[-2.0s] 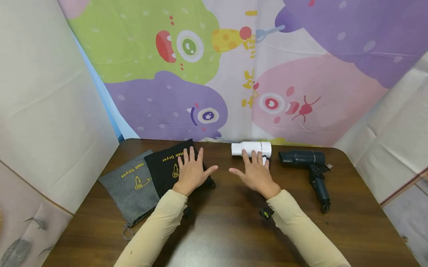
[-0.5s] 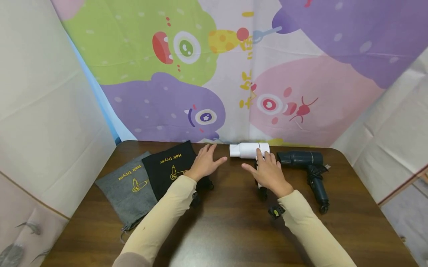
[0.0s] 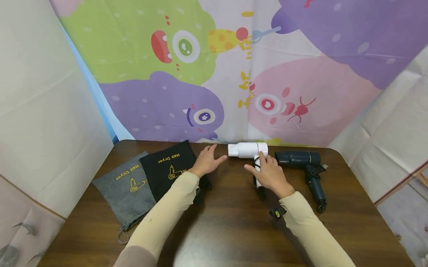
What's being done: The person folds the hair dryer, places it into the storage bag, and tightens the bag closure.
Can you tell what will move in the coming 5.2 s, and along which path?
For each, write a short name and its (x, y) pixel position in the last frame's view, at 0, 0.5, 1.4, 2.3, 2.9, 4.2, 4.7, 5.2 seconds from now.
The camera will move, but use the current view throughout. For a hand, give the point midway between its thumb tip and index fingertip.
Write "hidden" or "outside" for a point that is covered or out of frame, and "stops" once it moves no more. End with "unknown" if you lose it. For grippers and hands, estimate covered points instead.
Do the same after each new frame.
white folding hair dryer: (251, 151) (251, 151) (252, 152) (250, 154) (247, 159) (242, 161) (239, 161) (234, 164)
left hand: (219, 149) (225, 149) (231, 149) (228, 150) (230, 152) (230, 160) (229, 158) (226, 158)
right hand: (250, 157) (252, 159) (255, 166) (255, 171) (256, 175) (256, 171) (253, 174) (250, 176)

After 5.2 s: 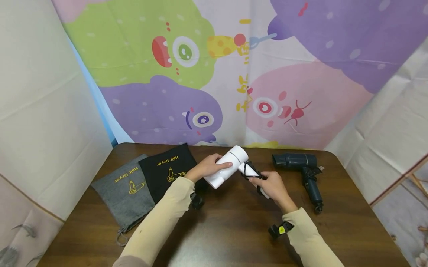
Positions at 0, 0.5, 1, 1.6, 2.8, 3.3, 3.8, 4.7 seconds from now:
white folding hair dryer: (233, 165) (229, 169) (228, 172) (229, 173) (237, 179) (235, 179) (235, 179) (230, 179)
left hand: (224, 160) (223, 164) (223, 165) (223, 164) (226, 166) (225, 167) (225, 169) (218, 170)
right hand: (249, 177) (246, 181) (244, 184) (243, 183) (243, 179) (243, 175) (243, 175) (238, 174)

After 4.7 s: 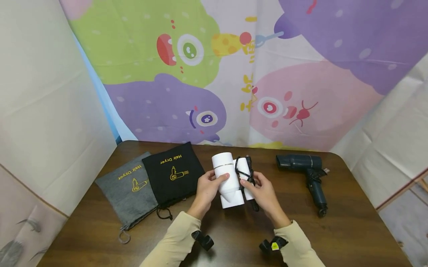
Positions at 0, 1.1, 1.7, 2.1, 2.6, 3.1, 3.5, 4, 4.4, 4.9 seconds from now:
white folding hair dryer: (233, 179) (234, 180) (239, 177) (240, 177) (240, 178) (240, 179) (240, 180) stops
left hand: (221, 170) (221, 171) (223, 170) (222, 171) (213, 174) (199, 176) (194, 184) (190, 190) stops
right hand: (241, 174) (243, 181) (248, 177) (248, 178) (249, 179) stops

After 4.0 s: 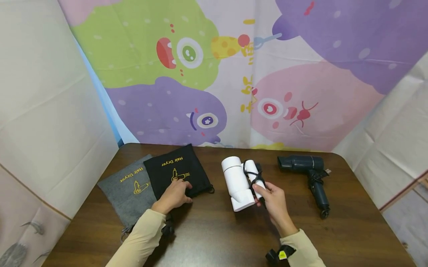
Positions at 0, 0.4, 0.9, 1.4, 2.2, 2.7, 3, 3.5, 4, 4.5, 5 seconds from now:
white folding hair dryer: (241, 183) (242, 183) (242, 184) (243, 185) (239, 189) (232, 195) (226, 200) (222, 203) (219, 205) (217, 206) (214, 207)
black drawstring storage bag: (176, 175) (176, 175) (176, 175) (176, 175) (179, 175) (182, 174) (185, 175) (188, 176) (189, 178) stops
left hand: (191, 192) (190, 191) (192, 189) (193, 184) (196, 172) (202, 167) (205, 166) (209, 166) (212, 167) (213, 166) (216, 169)
right hand: (250, 182) (250, 182) (251, 183) (251, 183) (247, 186) (241, 192) (236, 196) (230, 198) (225, 200) (222, 201) (218, 203)

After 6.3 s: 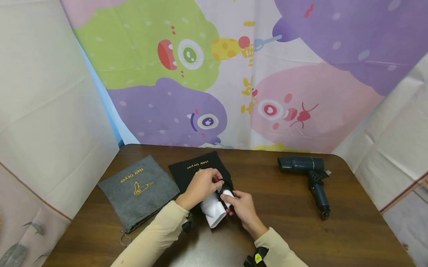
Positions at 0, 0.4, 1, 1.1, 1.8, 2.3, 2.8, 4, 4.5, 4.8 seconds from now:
left hand: (220, 179) (219, 180) (219, 178) (219, 179) (222, 179) (223, 183) (222, 184) (223, 187) stops
right hand: (220, 193) (220, 190) (225, 192) (225, 192) (220, 189) (211, 184) (210, 182) (227, 191) (236, 182) (232, 188)

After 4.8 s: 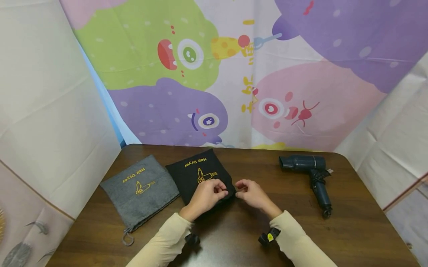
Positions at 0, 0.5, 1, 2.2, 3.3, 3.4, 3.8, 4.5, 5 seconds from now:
left hand: (224, 189) (223, 190) (222, 190) (201, 190) (196, 201) (196, 201) (193, 208) (187, 197) (181, 197)
right hand: (233, 187) (231, 195) (235, 189) (247, 179) (244, 183) (244, 183) (244, 182) (247, 179) (250, 175)

